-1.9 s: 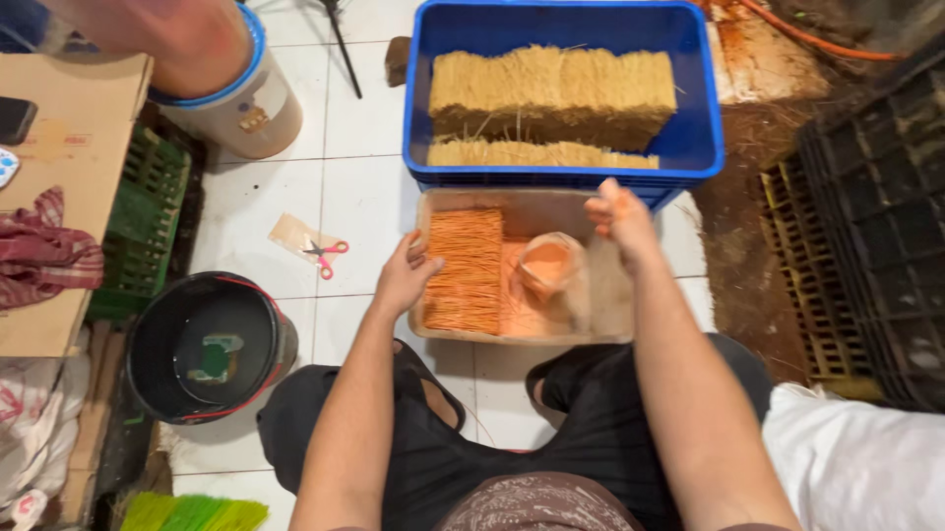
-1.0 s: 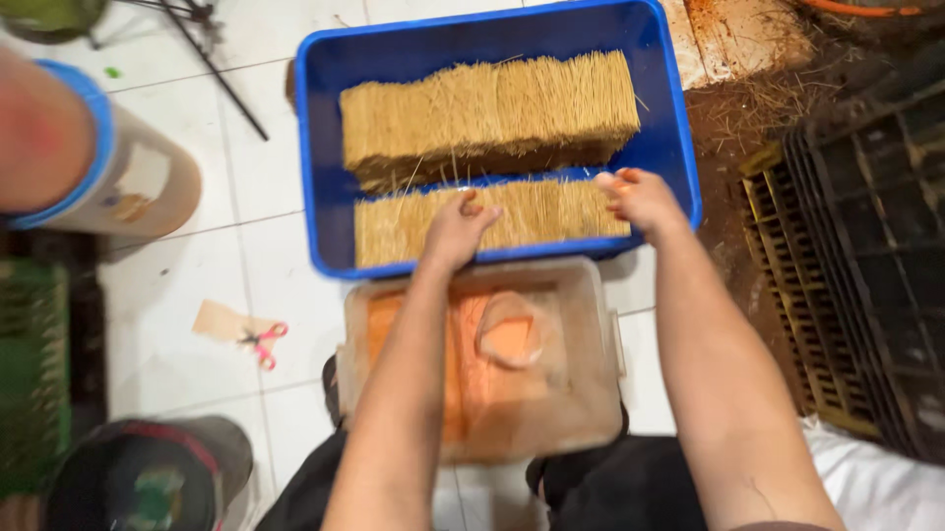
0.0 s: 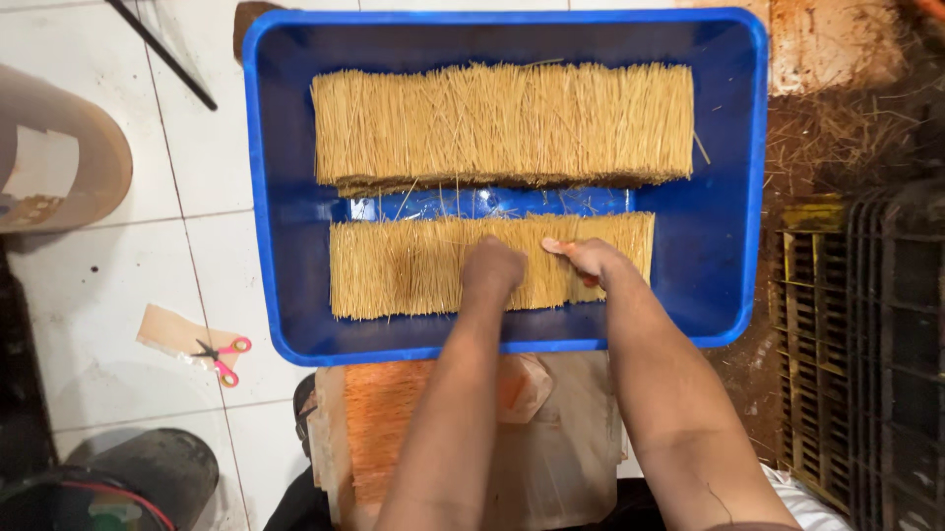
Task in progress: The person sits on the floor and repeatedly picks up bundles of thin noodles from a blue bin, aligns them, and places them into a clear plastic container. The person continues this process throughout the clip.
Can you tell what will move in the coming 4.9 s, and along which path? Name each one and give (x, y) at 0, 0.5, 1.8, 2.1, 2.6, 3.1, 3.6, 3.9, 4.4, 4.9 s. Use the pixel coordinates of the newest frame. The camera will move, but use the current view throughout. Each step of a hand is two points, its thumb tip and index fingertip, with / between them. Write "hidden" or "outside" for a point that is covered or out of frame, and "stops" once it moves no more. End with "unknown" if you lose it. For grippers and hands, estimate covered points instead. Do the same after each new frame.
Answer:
bundle of thin yellow noodle sticks: (540, 265) (550, 261) (546, 265) (560, 257) (599, 237) (464, 411) (417, 420) (400, 390) (395, 375) (372, 447)
left hand: (523, 253)/(495, 250) (531, 248)/(487, 228) (539, 216)/(495, 234) (557, 227)/(501, 225) (598, 206)/(547, 179) (438, 403)/(421, 343) (412, 430)/(411, 401) (406, 415)/(403, 393) (395, 407)/(423, 389) (363, 474)/(332, 402)
right hand: (542, 244)/(558, 263) (543, 244)/(551, 253) (545, 242)/(536, 253) (563, 243)/(566, 238) (602, 229)/(592, 187) (464, 399)/(451, 357) (398, 432)/(410, 393) (392, 363)/(395, 292) (405, 420)/(410, 408) (398, 396)/(397, 383)

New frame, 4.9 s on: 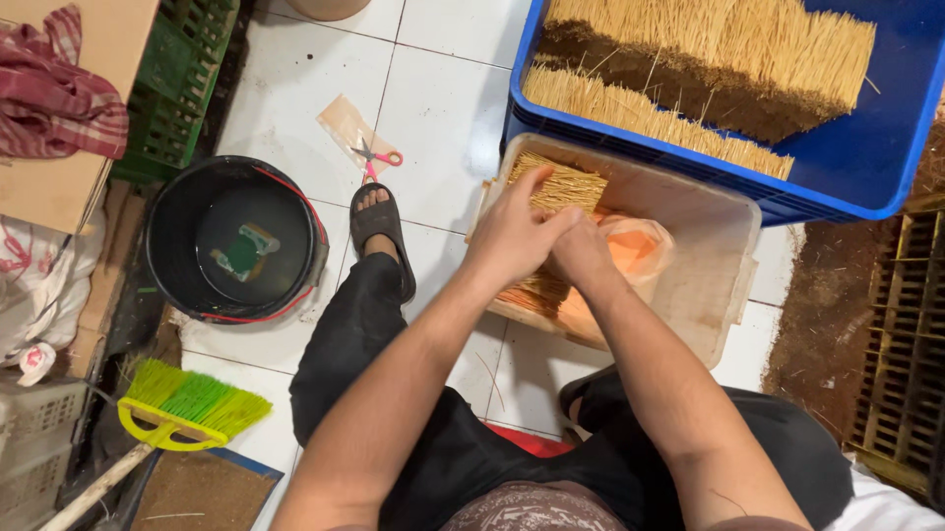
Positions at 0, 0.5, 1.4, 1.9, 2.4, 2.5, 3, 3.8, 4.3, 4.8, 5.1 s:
bundle of thin yellow noodle sticks: (548, 229) (537, 229) (537, 220) (543, 227) (540, 226) (540, 231) (567, 237) (550, 269) (549, 241) stops
left hand: (573, 212)/(540, 168) (565, 203)/(538, 143) (526, 219)/(524, 187) (509, 223)/(513, 190) (508, 221)/(504, 187) (496, 209)/(490, 176) (336, 215)/(302, 192) (555, 223)/(532, 168) (560, 169)/(542, 118) (541, 196)/(529, 150) (531, 196)/(518, 153)
right hand: (539, 234)/(537, 226) (546, 249)/(548, 240) (546, 219)/(550, 201) (560, 224)/(554, 213) (561, 197)/(565, 193) (557, 195)/(562, 187) (360, 215)/(346, 190) (557, 212)/(565, 177) (564, 216)/(568, 215) (574, 205)/(576, 195) (570, 208)/(576, 196)

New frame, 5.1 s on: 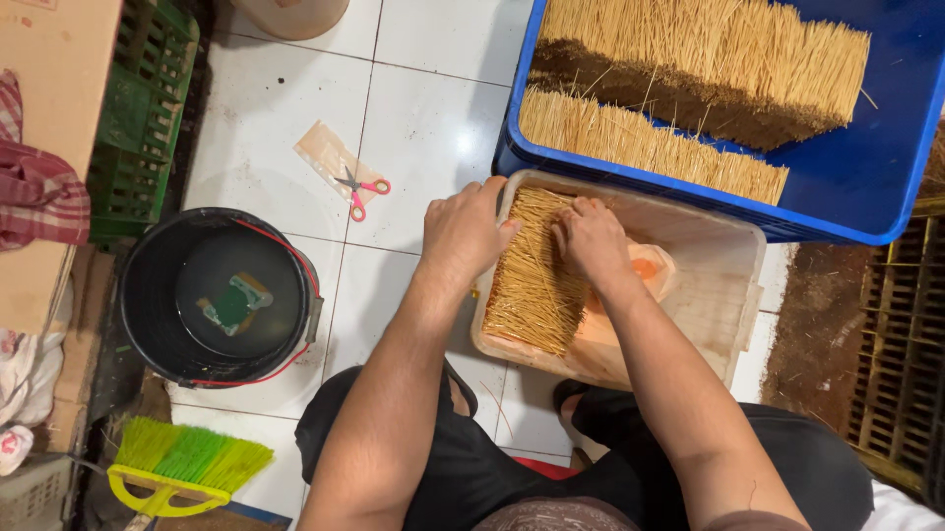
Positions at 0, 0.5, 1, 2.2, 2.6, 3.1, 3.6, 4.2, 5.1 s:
left hand: (517, 224)/(500, 179) (521, 235)/(507, 193) (519, 249)/(506, 211) (513, 273)/(508, 235) (513, 272)/(508, 235) (516, 271)/(511, 231) (517, 268)/(510, 226) stops
right hand: (554, 225)/(559, 213) (541, 284)/(551, 265) (546, 265)/(548, 252) (552, 280)/(544, 277) (623, 267)/(623, 261) (593, 269)/(578, 263) (607, 277)/(578, 281) (612, 237)/(597, 264) (617, 211)/(608, 213)

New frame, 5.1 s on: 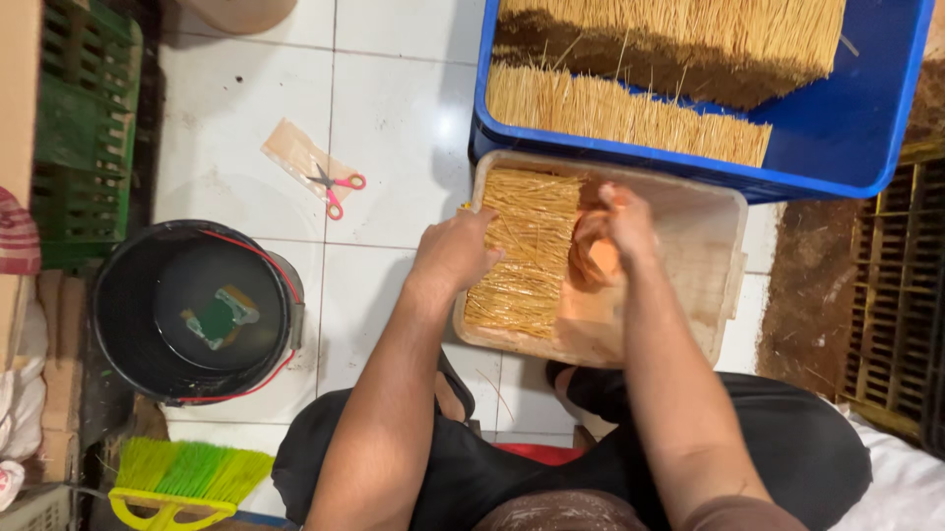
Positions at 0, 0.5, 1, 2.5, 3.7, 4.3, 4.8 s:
left hand: (501, 255)/(490, 214) (504, 260)/(496, 217) (503, 264)/(494, 225) (517, 361)/(505, 327) (476, 294)/(479, 291) stops
right hand: (604, 188)/(595, 190) (596, 254)/(598, 245) (606, 240)/(604, 232) (542, 279)/(542, 272) (496, 287)/(494, 283) (512, 282)/(503, 270) (528, 270)/(529, 268)

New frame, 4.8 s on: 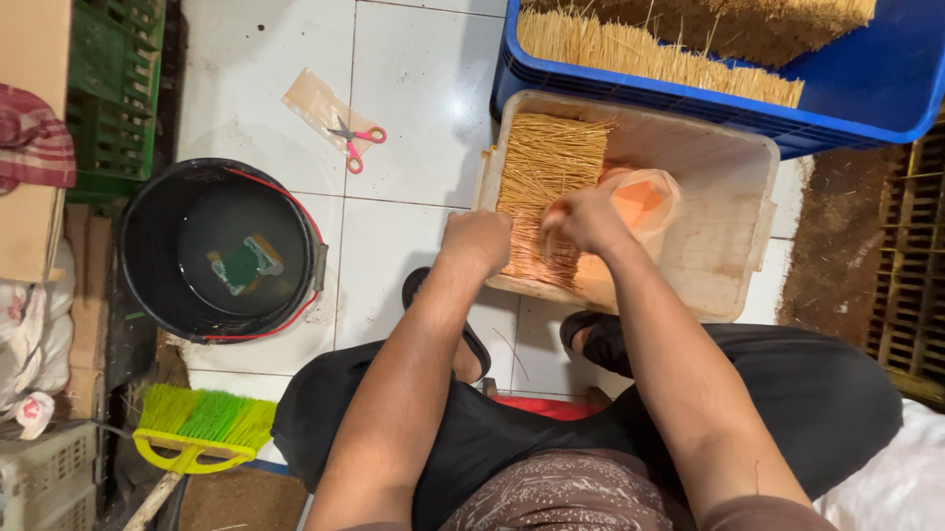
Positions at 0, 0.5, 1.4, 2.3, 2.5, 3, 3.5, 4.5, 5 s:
left hand: (492, 243)/(501, 240) (493, 242)/(499, 239) (514, 228)/(512, 203) (516, 198)/(513, 173) (507, 196)/(513, 170) (505, 202)/(516, 170) stops
right hand: (546, 221)/(547, 220) (526, 205)/(526, 198) (591, 158)/(592, 150) (603, 212)/(598, 200) (540, 196)/(541, 184) (544, 196)/(559, 190) (554, 179)/(557, 175) (573, 171)/(582, 170) (581, 164)/(584, 162)

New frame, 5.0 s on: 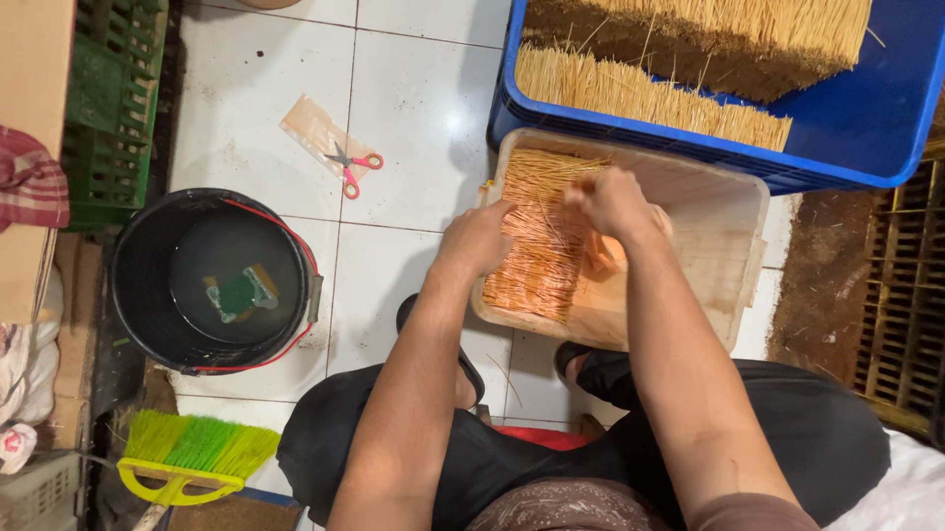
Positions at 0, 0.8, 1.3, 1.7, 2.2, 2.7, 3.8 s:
left hand: (502, 238)/(512, 203) (567, 234)/(544, 174) (575, 237)/(543, 177) (574, 248)/(546, 190) (545, 220)/(544, 175) (512, 206)/(511, 176) (516, 204)/(516, 172)
right hand: (577, 195)/(580, 193) (602, 246)/(604, 237) (613, 256)/(619, 245) (561, 167)/(560, 165) (601, 186)/(604, 169) (577, 175)/(585, 175) (619, 176)/(616, 171)

